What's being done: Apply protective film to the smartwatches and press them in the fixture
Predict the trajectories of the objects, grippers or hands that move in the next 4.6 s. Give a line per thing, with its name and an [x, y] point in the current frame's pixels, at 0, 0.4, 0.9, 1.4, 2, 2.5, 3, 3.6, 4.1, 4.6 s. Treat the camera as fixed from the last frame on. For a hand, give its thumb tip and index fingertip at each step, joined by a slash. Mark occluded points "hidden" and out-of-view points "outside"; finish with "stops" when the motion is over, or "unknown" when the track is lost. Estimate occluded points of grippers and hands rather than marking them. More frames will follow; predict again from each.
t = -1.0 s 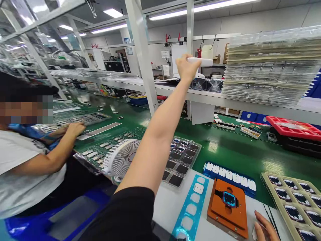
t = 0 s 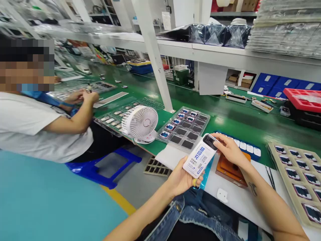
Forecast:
white power bank: [201, 156] [207, 158] stops
left hand: [190, 155]/[205, 164] [199, 157]/[213, 163] [201, 156]/[213, 159] [202, 154]/[213, 159] [202, 153]/[213, 158] [201, 153]/[212, 157] [202, 153]/[213, 157] [202, 153]/[213, 157] [202, 153]/[213, 158] [205, 158]/[212, 159]
right hand: [213, 142]/[208, 137] [219, 136]/[211, 137] [221, 140]/[211, 137] [219, 142]/[210, 139] [219, 141]/[210, 139] [218, 141]/[210, 139] [218, 140]/[210, 139] [218, 141]/[210, 140] [218, 141]/[211, 139] [220, 139]/[214, 134]

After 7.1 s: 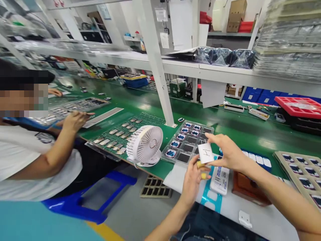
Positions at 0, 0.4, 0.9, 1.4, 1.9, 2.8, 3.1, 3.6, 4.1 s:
white charger plug marked H: [206, 153] [200, 171] [195, 175] stops
coiled white USB cable: hidden [228, 190] [221, 188] [216, 187] [210, 190] [190, 223] outside outside outside
left hand: [200, 169]/[201, 158] [201, 175]/[199, 166] [196, 179]/[193, 167] [216, 189]/[211, 184] [209, 183]/[208, 182] [181, 226]/[189, 211] outside/[183, 232] outside/[182, 237] outside
right hand: [205, 164]/[202, 136] [229, 171]/[220, 165] [221, 195]/[222, 175] [215, 192]/[216, 173] [214, 200]/[211, 184] [192, 235]/[189, 209] outside outside outside

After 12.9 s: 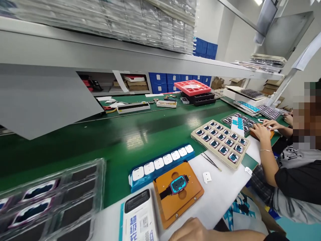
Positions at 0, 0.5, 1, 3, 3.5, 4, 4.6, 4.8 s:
coiled white USB cable: hidden hidden outside [209, 186] [218, 173] [212, 175] [208, 181] [209, 179]

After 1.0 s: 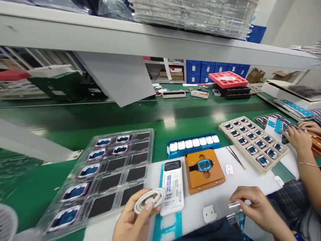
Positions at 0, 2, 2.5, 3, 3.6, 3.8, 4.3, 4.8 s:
white charger plug marked H: hidden hidden hidden [134, 221] [132, 220] [135, 219] [142, 221] [150, 216]
coiled white USB cable: [150, 200] [232, 177] [243, 168] [236, 168] [230, 173] [231, 172] [233, 168] [233, 168]
right hand: [235, 200]/[231, 207] [233, 189]/[228, 179] [244, 173]/[238, 170] [233, 172]/[229, 167] [230, 177]/[229, 176] [234, 176]/[232, 175] [242, 173]/[237, 170] [245, 162]/[239, 162]

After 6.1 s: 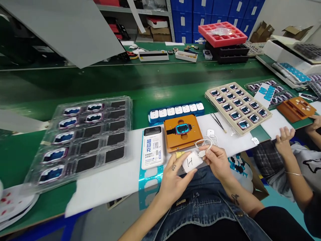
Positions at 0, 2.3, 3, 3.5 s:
white charger plug marked H: [192, 161] [194, 161] [198, 161] [215, 138]
coiled white USB cable: [205, 145] [207, 152] [207, 153] [220, 150]
left hand: [193, 166]/[191, 153] [191, 165]/[194, 152] [193, 168]/[192, 156] [158, 166]/[155, 155]
right hand: [205, 151]/[198, 150] [237, 82]/[235, 76] [205, 159]/[203, 155] [226, 140]/[225, 142]

